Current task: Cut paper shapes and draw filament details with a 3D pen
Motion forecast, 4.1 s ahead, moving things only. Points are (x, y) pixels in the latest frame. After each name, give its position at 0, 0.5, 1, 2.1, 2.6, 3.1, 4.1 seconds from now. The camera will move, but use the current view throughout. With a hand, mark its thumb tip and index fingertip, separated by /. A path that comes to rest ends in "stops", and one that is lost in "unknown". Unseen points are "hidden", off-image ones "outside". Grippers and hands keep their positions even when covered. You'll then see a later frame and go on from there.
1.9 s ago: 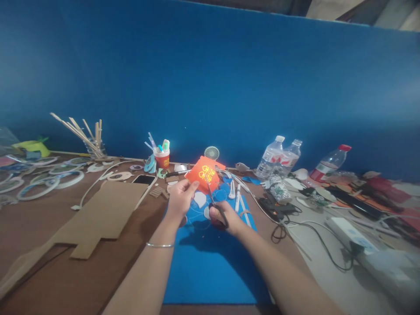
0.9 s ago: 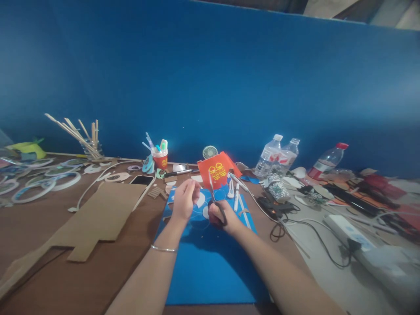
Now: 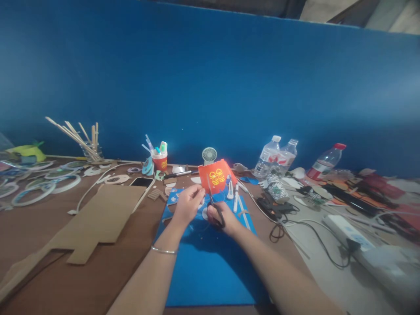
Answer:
black-handled scissors: (214, 205) (213, 205) (211, 205) (212, 202) (216, 200) (220, 196) (230, 188)
red paper with yellow print: (217, 177) (215, 178) (213, 178) (215, 180) (218, 187) (220, 188) (244, 198)

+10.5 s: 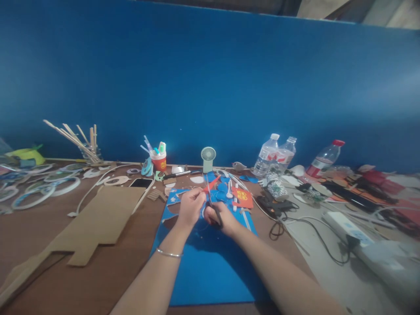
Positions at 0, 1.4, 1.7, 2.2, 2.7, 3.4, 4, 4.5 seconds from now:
black-handled scissors: (211, 205) (211, 204) (210, 204) (210, 204) (209, 205) (214, 202) (229, 191) (231, 192)
left hand: (203, 195)/(203, 204) (200, 192)/(200, 204) (201, 195)/(196, 206) (200, 196)/(195, 206) (197, 197)/(193, 205) (201, 190)/(200, 198) (211, 196)/(207, 206) (211, 196)/(209, 208)
right hand: (206, 208)/(210, 222) (208, 209)/(213, 223) (206, 210)/(212, 223) (207, 210)/(213, 222) (205, 212)/(215, 223) (206, 202)/(212, 217) (214, 199)/(215, 202) (214, 195)/(216, 201)

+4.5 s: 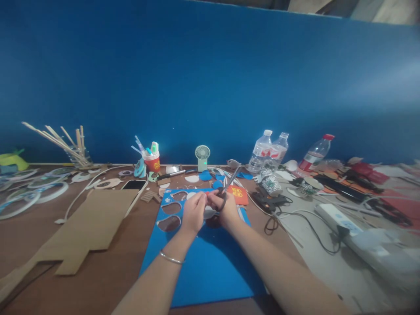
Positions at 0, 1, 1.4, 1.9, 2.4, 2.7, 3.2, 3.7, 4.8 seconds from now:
black-handled scissors: (225, 191) (205, 203) stops
small red paper circle: (204, 196) (201, 196) (200, 194) (201, 195) (200, 194) (200, 193) (198, 192) (197, 190) (195, 188)
left hand: (205, 196)/(204, 207) (198, 194)/(197, 204) (198, 194)/(198, 205) (198, 194)/(197, 205) (198, 193)/(197, 204) (197, 192)/(196, 204) (195, 192)/(192, 203) (193, 191)/(191, 202) (192, 188)/(188, 201)
right hand: (208, 195)/(211, 201) (198, 209)/(205, 224) (200, 209)/(205, 223) (199, 210)/(207, 223) (200, 209)/(207, 222) (200, 208)/(207, 222) (200, 209)/(207, 221) (197, 210)/(209, 221) (197, 212)/(209, 222)

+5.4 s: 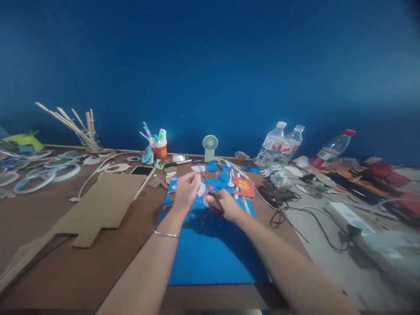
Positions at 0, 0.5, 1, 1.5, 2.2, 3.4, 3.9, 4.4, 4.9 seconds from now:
black-handled scissors: (211, 192) (211, 193) (219, 186) (233, 179) (246, 180) hidden (245, 175) (261, 163) (248, 123)
red paper with yellow print: (245, 186) (245, 186) (245, 186) (245, 186) (245, 186) (245, 186) (240, 183) (234, 170) (216, 126)
small red paper circle: (201, 177) (201, 177) (202, 178) hidden hidden (196, 188) stops
left hand: (199, 175)/(195, 187) (199, 175)/(195, 186) (200, 177)/(196, 189) (206, 182)/(209, 183) (205, 184)/(205, 183) (187, 179)/(190, 178) (182, 184)/(188, 179) (185, 183)/(188, 180) (191, 128)/(201, 133)
right hand: (205, 197)/(215, 211) (204, 198)/(215, 211) (209, 189)/(212, 200) (215, 185)/(219, 190) (236, 175)/(230, 180) unknown

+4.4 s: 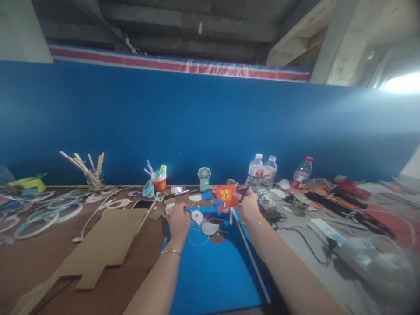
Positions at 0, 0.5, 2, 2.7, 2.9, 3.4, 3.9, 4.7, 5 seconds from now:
black-handled scissors: (248, 188) (232, 161) (198, 166) (201, 163) (201, 163) (205, 160) stops
red paper with yellow print: (226, 196) (211, 165) (186, 141) (191, 139) (191, 139) (194, 137) stops
left hand: (186, 212)/(189, 209) (192, 166)/(200, 169) (181, 157)/(179, 159) (187, 156)/(186, 159) (188, 156)/(187, 159) (193, 157)/(191, 159) (194, 157)/(191, 156) stops
right hand: (234, 193)/(239, 191) (219, 168)/(221, 165) (193, 167)/(191, 179) (194, 164)/(189, 172) (195, 164)/(189, 172) (199, 159)/(194, 166) (199, 159)/(193, 165) (203, 158)/(197, 171) (202, 158)/(198, 173)

